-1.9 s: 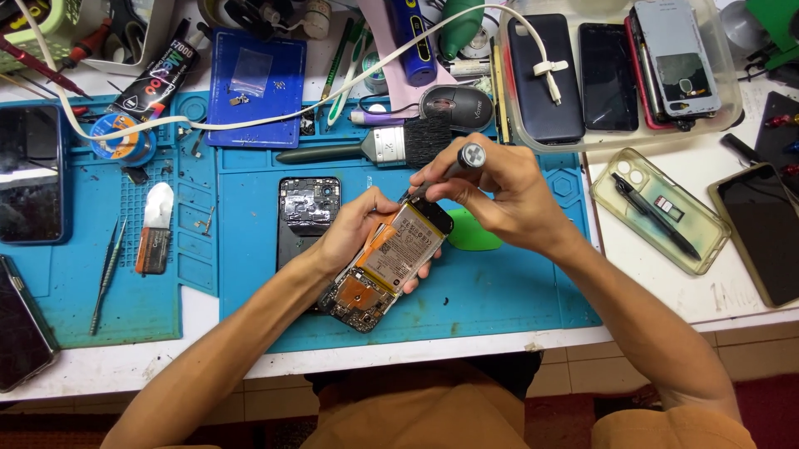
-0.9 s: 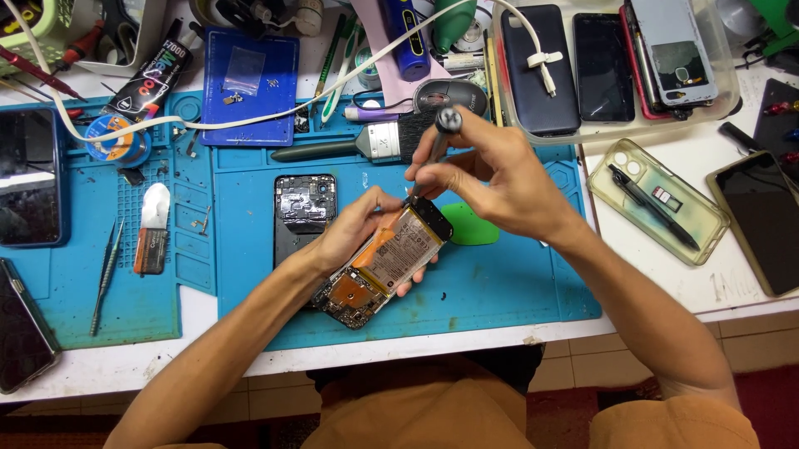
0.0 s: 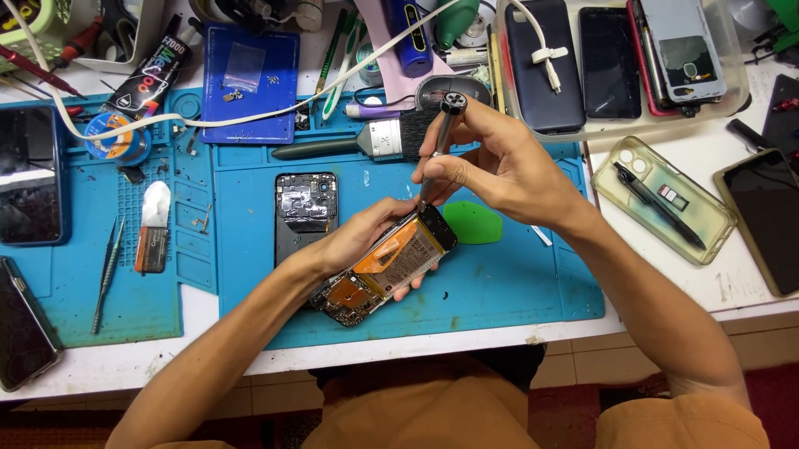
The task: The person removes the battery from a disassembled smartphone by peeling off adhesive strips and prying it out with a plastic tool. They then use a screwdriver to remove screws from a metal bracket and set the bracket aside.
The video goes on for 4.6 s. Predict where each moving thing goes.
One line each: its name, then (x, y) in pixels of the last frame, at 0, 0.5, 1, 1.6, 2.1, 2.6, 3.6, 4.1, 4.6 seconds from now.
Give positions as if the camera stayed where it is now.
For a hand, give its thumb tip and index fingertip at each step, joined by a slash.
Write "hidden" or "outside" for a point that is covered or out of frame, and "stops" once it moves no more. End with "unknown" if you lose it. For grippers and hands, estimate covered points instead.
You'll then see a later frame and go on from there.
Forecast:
opened smartphone chassis: (385, 266) (382, 264) (390, 273) (384, 234) (363, 210) (348, 206) (353, 206) (346, 201) (316, 172)
yellow-edged phone battery: (399, 256) (398, 256) (404, 267) (412, 250) (405, 203) (374, 186) (399, 186) (398, 190) (422, 222)
silver precision screwdriver: (439, 147) (443, 157) (434, 166) (501, 93) (487, 207) stops
left hand: (406, 207)/(437, 255) (402, 203)/(437, 243) (415, 199)/(442, 260) (421, 218)/(439, 189) (406, 192)/(393, 162) (392, 177)/(351, 116) (388, 176)/(369, 111) (346, 142)/(376, 123) (243, 101)/(331, 75)
right hand: (425, 161)/(419, 148) (425, 174)/(419, 160) (426, 166)/(417, 158) (495, 82)/(495, 81) (482, 193)/(481, 173) (436, 158)/(422, 157) (442, 146)/(441, 163) (427, 175)/(426, 157) (431, 201)/(426, 185)

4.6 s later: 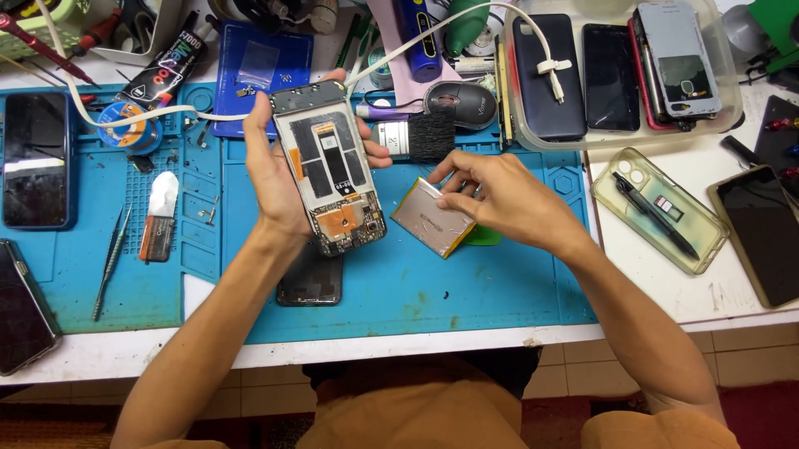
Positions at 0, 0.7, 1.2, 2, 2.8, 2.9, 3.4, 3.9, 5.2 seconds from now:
opened smartphone chassis: (328, 167) (397, 123) (406, 203) (408, 199) (404, 199) (398, 193) (397, 179) (399, 177) (356, 153)
left hand: (262, 95)/(347, 74) (284, 130)/(351, 98) (378, 150)/(451, 198) (369, 152)/(443, 198) (375, 158)/(434, 195) (362, 148)/(431, 183) (413, 187)/(386, 106) (431, 200)/(379, 110) (325, 128)/(393, 141)
right hand: (437, 202)/(432, 186) (470, 130)/(460, 116) (437, 141)/(428, 120) (410, 179)/(416, 174) (421, 195)/(425, 190) (420, 190)/(427, 191) (414, 180)/(414, 160) (425, 179)/(426, 168) (425, 190)/(432, 190)

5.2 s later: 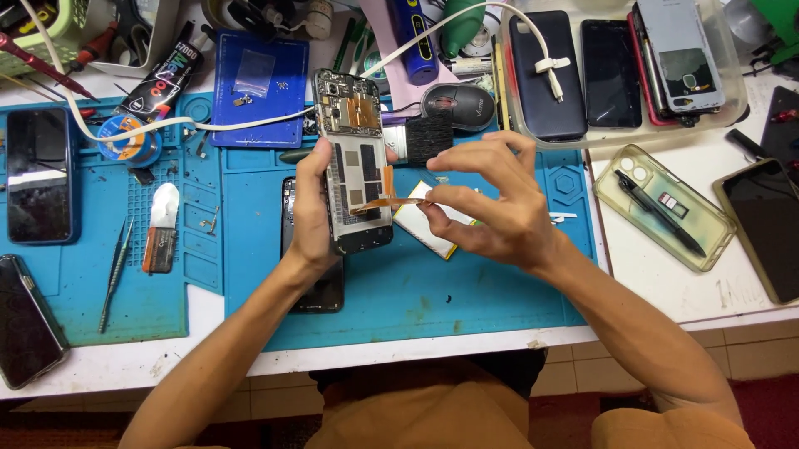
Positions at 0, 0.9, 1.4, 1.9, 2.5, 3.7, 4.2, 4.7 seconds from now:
opened smartphone chassis: (355, 162) (350, 161) (337, 160) (326, 160) (347, 166) (315, 158) (308, 160) (332, 178)
yellow-edged phone battery: (431, 222) (431, 222) (430, 217) (452, 158) (455, 149) stops
silver precision screwdriver: hidden hidden hidden hidden hidden (427, 198) (407, 225) (427, 184)
left hand: (321, 139)/(391, 148) (309, 135)/(385, 140) (305, 149)/(344, 109) (293, 154)/(346, 119) (305, 146)/(375, 129) (270, 138)/(349, 130) (272, 155)/(323, 116) (327, 162)/(277, 107)
right hand: (424, 198)/(432, 198) (443, 172)/(429, 173) (420, 248)/(427, 189) (448, 195)/(459, 141) (450, 164)/(449, 139) (442, 207)/(448, 198) (403, 235)/(392, 223) (438, 172)/(433, 206)

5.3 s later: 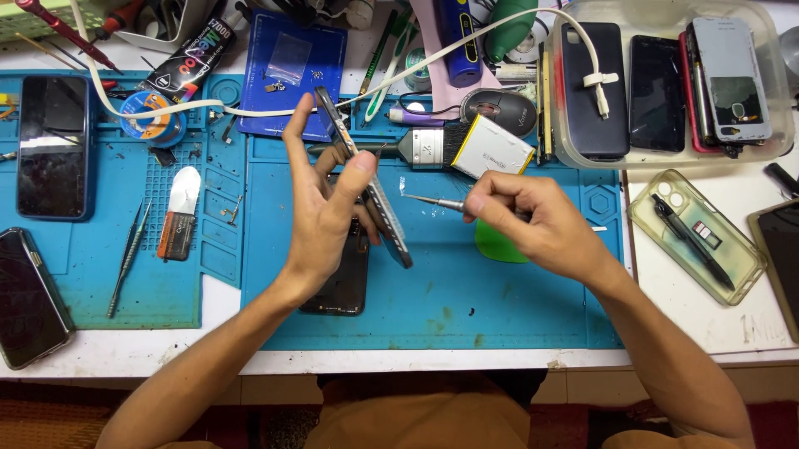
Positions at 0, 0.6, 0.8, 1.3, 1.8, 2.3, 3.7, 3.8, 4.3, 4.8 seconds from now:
opened smartphone chassis: (363, 177) (351, 159) (353, 160) (362, 168) (372, 174) (411, 181) (424, 177) stops
silver precision screwdriver: (462, 207) (439, 236) (441, 235) (440, 241) (473, 252) (449, 239) (456, 240) (450, 241) (460, 240) (480, 217)
left hand: (362, 162)/(308, 102) (322, 138)/(393, 153) (325, 139)/(395, 151) (348, 171)/(373, 131) (332, 156)/(376, 130) (376, 162)/(395, 132) (411, 235)/(415, 228) (409, 234)/(414, 227) (413, 230)/(418, 226) (349, 264)/(331, 257)
right hand: (468, 202)/(466, 225) (434, 243)/(426, 233) (433, 241)/(426, 231) (442, 227)/(451, 263) (466, 261)/(456, 254) (431, 250)/(429, 219) (433, 253)/(463, 243) (435, 245)/(453, 245) (452, 244)/(465, 244) (476, 227)/(500, 213)

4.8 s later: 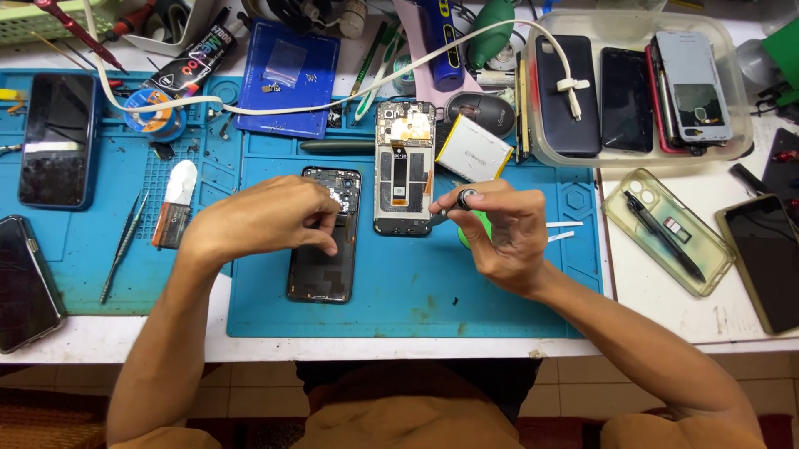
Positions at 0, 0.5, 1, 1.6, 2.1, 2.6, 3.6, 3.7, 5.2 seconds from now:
silver precision screwdriver: (457, 203) (456, 214) (458, 202) (443, 235) (448, 231) (448, 214) (440, 234) (439, 218) (450, 211)
left hand: (336, 254)/(319, 247) (403, 236)/(408, 220) (400, 237)/(403, 231) (403, 233)/(404, 230) (404, 231)/(405, 231) (403, 230)/(407, 225) (404, 229)/(408, 226) (404, 229)/(408, 223) (346, 252)/(315, 252)
right hand: (454, 214)/(474, 198) (448, 218)/(464, 212) (452, 210)/(473, 198) (432, 238)/(448, 242) (433, 237)/(451, 236) (441, 219)/(452, 216) (431, 237)/(441, 237) (435, 226)/(436, 221) (443, 226)/(454, 213)

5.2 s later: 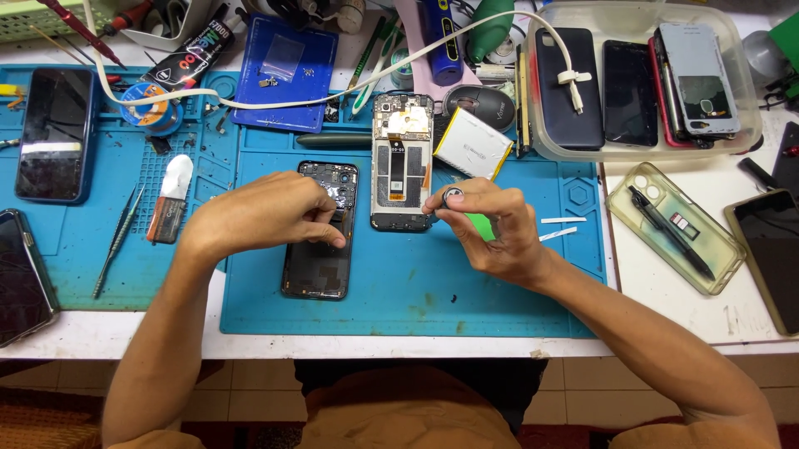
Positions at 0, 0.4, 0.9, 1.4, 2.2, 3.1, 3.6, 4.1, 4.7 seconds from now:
silver precision screwdriver: (447, 200) (449, 200) (439, 218) (441, 209) (439, 211) (444, 205) (435, 212) (422, 231) (403, 237)
left hand: (342, 244)/(310, 244) (357, 244)/(328, 245) (397, 208)/(393, 213) (398, 205)/(408, 205) (401, 222)/(410, 207) (333, 265)/(314, 259) (335, 191)/(310, 211) (386, 220)/(373, 232) (407, 236)/(410, 223)
right hand: (440, 215)/(451, 201) (444, 213)/(456, 202) (429, 230)/(435, 227) (437, 218)/(444, 213) (433, 220)/(433, 216) (437, 217)/(454, 205) (426, 222)/(439, 214) (406, 241)/(410, 238) (390, 256)/(383, 243)

